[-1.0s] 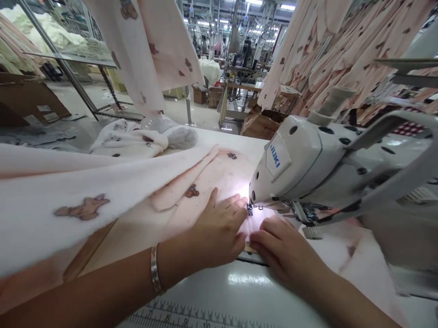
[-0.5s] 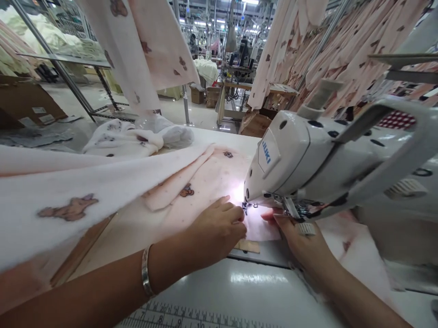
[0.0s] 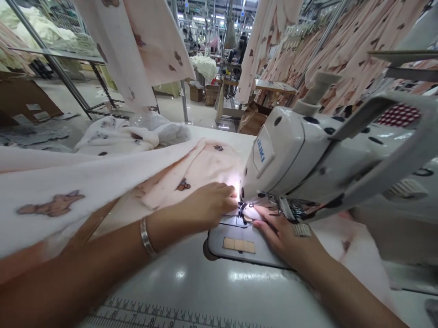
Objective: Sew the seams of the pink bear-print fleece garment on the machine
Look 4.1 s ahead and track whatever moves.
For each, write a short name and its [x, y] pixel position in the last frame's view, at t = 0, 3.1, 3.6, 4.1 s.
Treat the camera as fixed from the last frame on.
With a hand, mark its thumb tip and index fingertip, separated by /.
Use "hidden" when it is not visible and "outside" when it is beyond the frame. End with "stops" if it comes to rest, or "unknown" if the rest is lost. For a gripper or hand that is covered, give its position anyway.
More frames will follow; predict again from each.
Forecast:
pink bear-print fleece garment: [144, 187] [45, 327] [68, 310] [87, 290]
small pink fleece piece: [350, 253] [350, 253] [350, 253] [336, 254]
left hand: [233, 206]/[228, 212] outside/[194, 325] [250, 295]/[233, 237] [256, 281]/[237, 226]

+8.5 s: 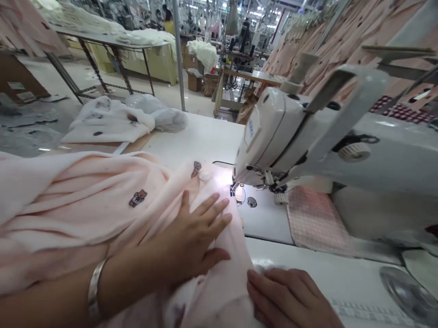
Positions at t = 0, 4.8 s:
pink bear-print fleece garment: [123, 223] [95, 236]
left hand: [226, 249]/[232, 218] [223, 216]/[224, 212]

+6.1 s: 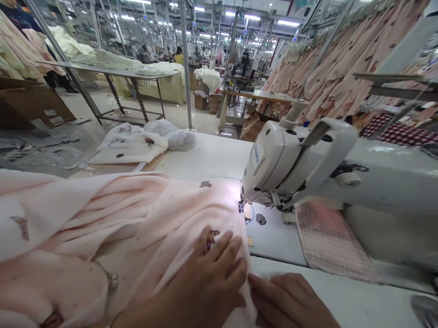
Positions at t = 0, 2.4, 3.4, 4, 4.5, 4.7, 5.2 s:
pink bear-print fleece garment: [137, 246] hidden [112, 245] [111, 250] [129, 233] [132, 227] [143, 215]

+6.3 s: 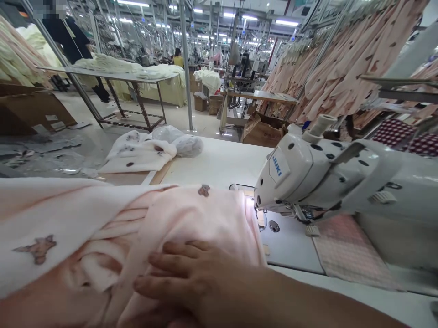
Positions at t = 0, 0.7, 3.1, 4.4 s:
pink bear-print fleece garment: [144, 241] [133, 249] [159, 221] [156, 237]
left hand: [232, 267]/[242, 246] [215, 283]/[216, 286] [228, 248]/[235, 232] [257, 255]/[260, 236]
right hand: [167, 325]/[148, 277] [272, 301]/[257, 290] unknown

